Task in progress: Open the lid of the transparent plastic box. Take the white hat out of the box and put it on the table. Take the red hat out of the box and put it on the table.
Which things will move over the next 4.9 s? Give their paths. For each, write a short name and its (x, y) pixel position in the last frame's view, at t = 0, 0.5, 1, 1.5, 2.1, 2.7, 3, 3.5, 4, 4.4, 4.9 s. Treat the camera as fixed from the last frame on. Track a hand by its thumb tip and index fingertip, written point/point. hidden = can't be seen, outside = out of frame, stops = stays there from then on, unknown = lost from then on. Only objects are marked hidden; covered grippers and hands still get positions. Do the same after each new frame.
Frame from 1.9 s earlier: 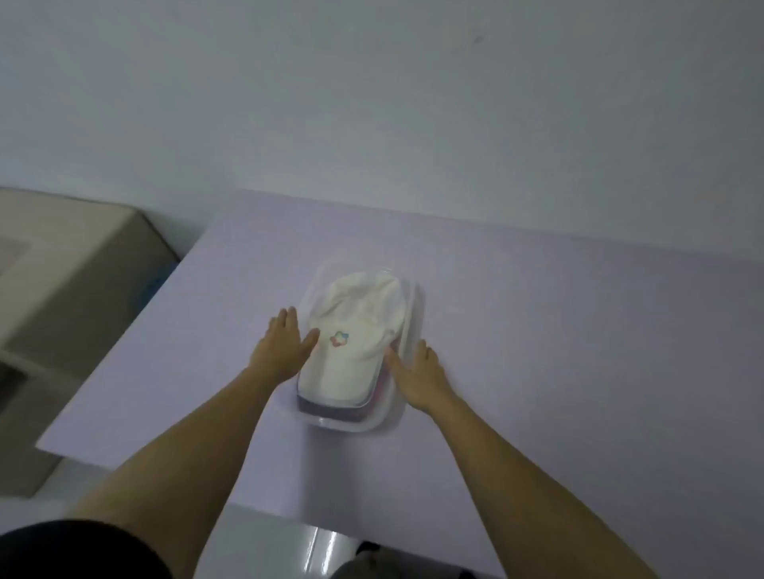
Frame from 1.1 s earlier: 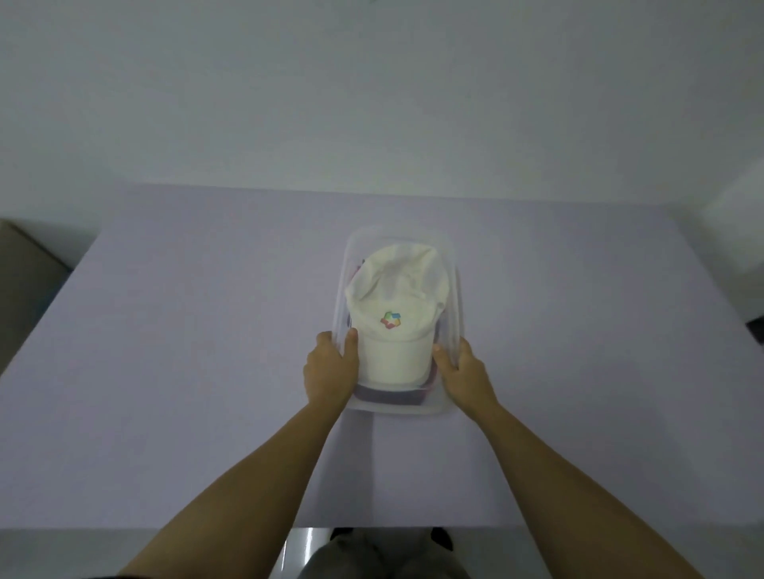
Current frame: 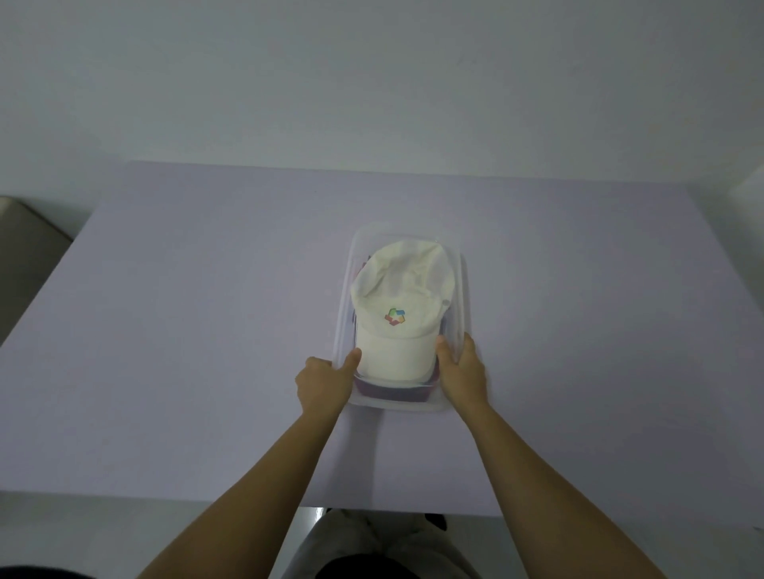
transparent plastic lid: (402, 315) (403, 312) (351, 265) (291, 313) stops
white cap with colorful logo: (400, 309) (400, 309) (400, 309) (400, 309) (400, 309) (394, 287) (435, 198) (504, 240) stops
red cap with black patch: hidden hidden hidden hidden hidden (397, 322) (397, 322) (397, 322) (397, 322) (394, 317) (403, 267)
left hand: (355, 347)/(333, 378) (357, 342)/(331, 361) (282, 306)/(267, 290) (237, 347)/(226, 335) (263, 324)/(242, 309) (341, 310)/(332, 295) (341, 308)/(332, 296) (341, 309)/(333, 296) (342, 307)/(335, 296) (342, 308)/(334, 297) (343, 239)/(371, 252)
right hand: (442, 336)/(464, 330) (443, 333)/(454, 330) (448, 354)/(463, 330) (449, 368)/(464, 326) (419, 372)/(424, 303) (413, 344)/(396, 294) (483, 278)/(464, 224) (528, 296)/(504, 258) (460, 317)/(440, 288) (417, 386)/(405, 314) (439, 333)/(411, 286)

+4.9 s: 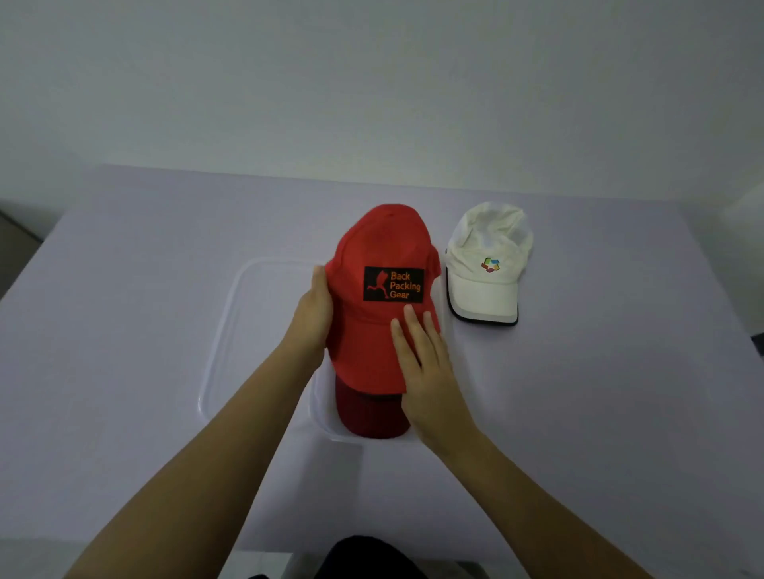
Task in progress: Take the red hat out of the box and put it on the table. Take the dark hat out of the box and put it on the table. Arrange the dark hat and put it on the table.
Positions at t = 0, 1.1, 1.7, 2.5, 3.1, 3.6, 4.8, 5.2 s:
red cap with black patch: (386, 294) (617, 388) (630, 380) stops
dark cap with maroon brim: (372, 413) (372, 413) (372, 413) (385, 326) (544, 373) (568, 370) (572, 371) (577, 371)
left hand: (320, 267)/(351, 280) (582, 376)/(598, 389) (448, 308)/(433, 287) (354, 275)/(347, 288) (505, 300)/(500, 321) (555, 423)/(565, 356) (582, 406)/(570, 369) (601, 429)/(594, 383)
right hand: (421, 372)/(392, 319) (655, 392)/(659, 376) (519, 341)/(533, 307) (403, 305)/(438, 282) (616, 356)/(576, 346) (598, 359)/(563, 370) (605, 409)/(602, 371) (603, 420)/(613, 367)

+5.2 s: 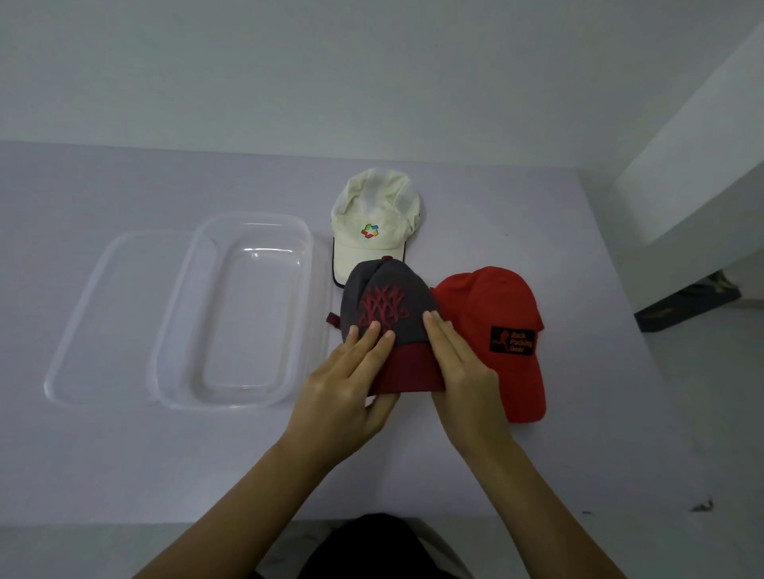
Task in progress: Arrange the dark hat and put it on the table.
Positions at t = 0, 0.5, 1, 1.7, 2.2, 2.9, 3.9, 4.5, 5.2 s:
dark cap with maroon brim: (390, 322) (392, 322) (409, 318) (406, 310) (402, 308) (407, 334) (389, 358) (384, 365) (379, 363)
left hand: (395, 374)/(392, 331) (402, 358)/(394, 328) (379, 340)/(388, 311) (357, 351)/(378, 284) (351, 352)/(355, 298) (349, 237)/(378, 258) (359, 273)/(370, 295) (348, 300)/(352, 320) (334, 309)/(340, 322)
right hand: (425, 371)/(428, 316) (416, 356)/(424, 307) (447, 362)/(451, 300) (444, 358)/(451, 297) (438, 358)/(457, 298) (455, 377)/(448, 323) (410, 310)/(407, 302) (406, 306)/(401, 318) (412, 314)/(409, 328)

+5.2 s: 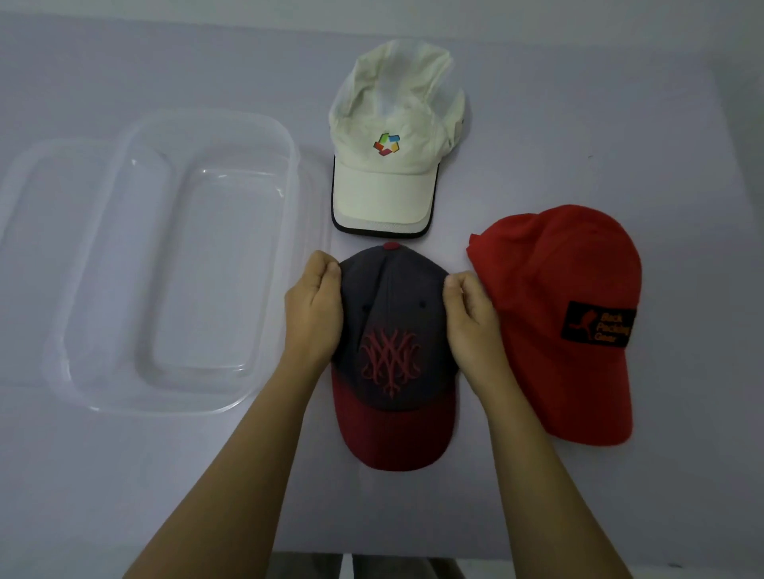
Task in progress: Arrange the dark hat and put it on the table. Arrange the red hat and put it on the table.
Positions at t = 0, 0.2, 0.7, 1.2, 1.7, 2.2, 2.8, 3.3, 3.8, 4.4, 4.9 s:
dark cap with maroon brim: (393, 353) (393, 353) (390, 351) (393, 352) (398, 354) (395, 354) (390, 352) (388, 348) (383, 338) stops
left hand: (330, 265)/(338, 286) (339, 264)/(345, 288) (330, 258)/(337, 284) (330, 255)/(337, 283) (337, 259)/(331, 286) (334, 258)/(334, 287) (335, 257)/(344, 283) (340, 343)/(310, 312) (443, 371)/(409, 300) (533, 402)/(523, 343) (583, 437)/(526, 344)
right hand: (447, 277)/(442, 300) (433, 289)/(427, 305) (422, 266)/(429, 265) (442, 260)/(445, 292) (445, 271)/(453, 296) (447, 274)/(444, 287) (465, 273)/(450, 275) (432, 340)/(465, 314) (567, 428)/(626, 340) (584, 407)/(615, 358) (608, 414)/(641, 365)

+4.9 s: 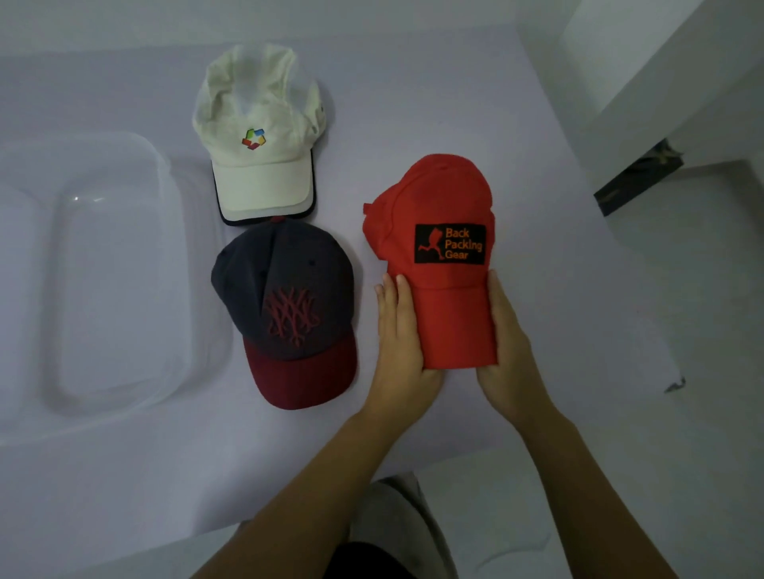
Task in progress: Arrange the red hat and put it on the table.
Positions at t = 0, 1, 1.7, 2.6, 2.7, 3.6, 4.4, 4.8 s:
red cap with black patch: (439, 257) (465, 259) (465, 250) (469, 298) (463, 312) (443, 297) (445, 295) (434, 291)
left hand: (453, 337)/(399, 278) (460, 329)/(431, 267) (412, 301)/(361, 230) (441, 211)/(443, 220) (435, 217)/(440, 219) (401, 225)/(401, 239) (401, 221)/(409, 242) (410, 202)/(405, 223)
right hand: (468, 314)/(482, 270) (498, 322)/(513, 259) (507, 330)/(491, 275) (514, 224)/(492, 223) (502, 228)/(491, 225) (489, 205)/(478, 250) (452, 212)/(436, 214) (441, 198)/(467, 228)

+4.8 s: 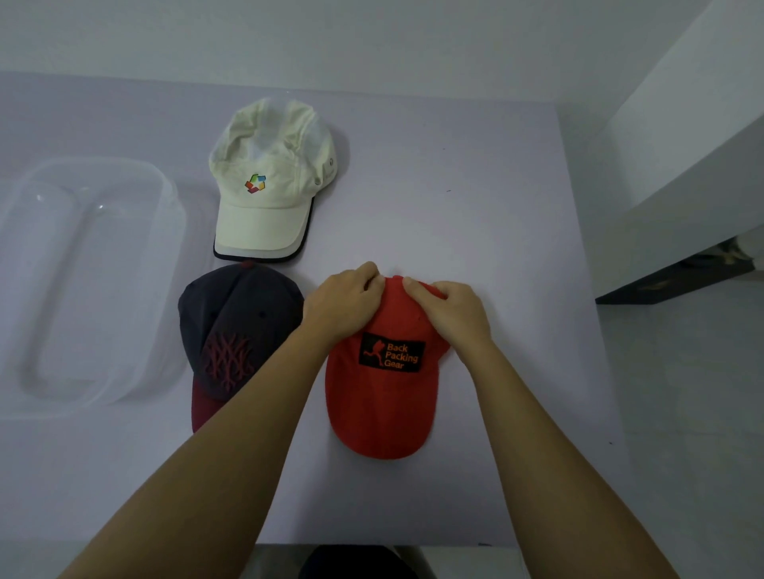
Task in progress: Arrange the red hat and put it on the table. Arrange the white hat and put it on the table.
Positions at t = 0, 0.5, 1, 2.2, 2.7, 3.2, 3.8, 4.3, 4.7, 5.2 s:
left hand: (377, 272)/(372, 289) (375, 265)/(366, 284) (363, 274)/(355, 296) (361, 277)/(353, 306) (357, 272)/(356, 302) (354, 278)/(353, 303) (347, 305)/(342, 280) (244, 221)/(245, 191) (188, 215)/(206, 194) (221, 243)/(234, 189)
right hand: (406, 276)/(427, 311) (425, 282)/(429, 309) (437, 285)/(432, 309) (435, 284)/(421, 304) (443, 283)/(435, 304) (436, 283)/(434, 311) (423, 328)/(438, 291) (403, 256)/(409, 221) (274, 241)/(288, 205) (281, 256)/(292, 207)

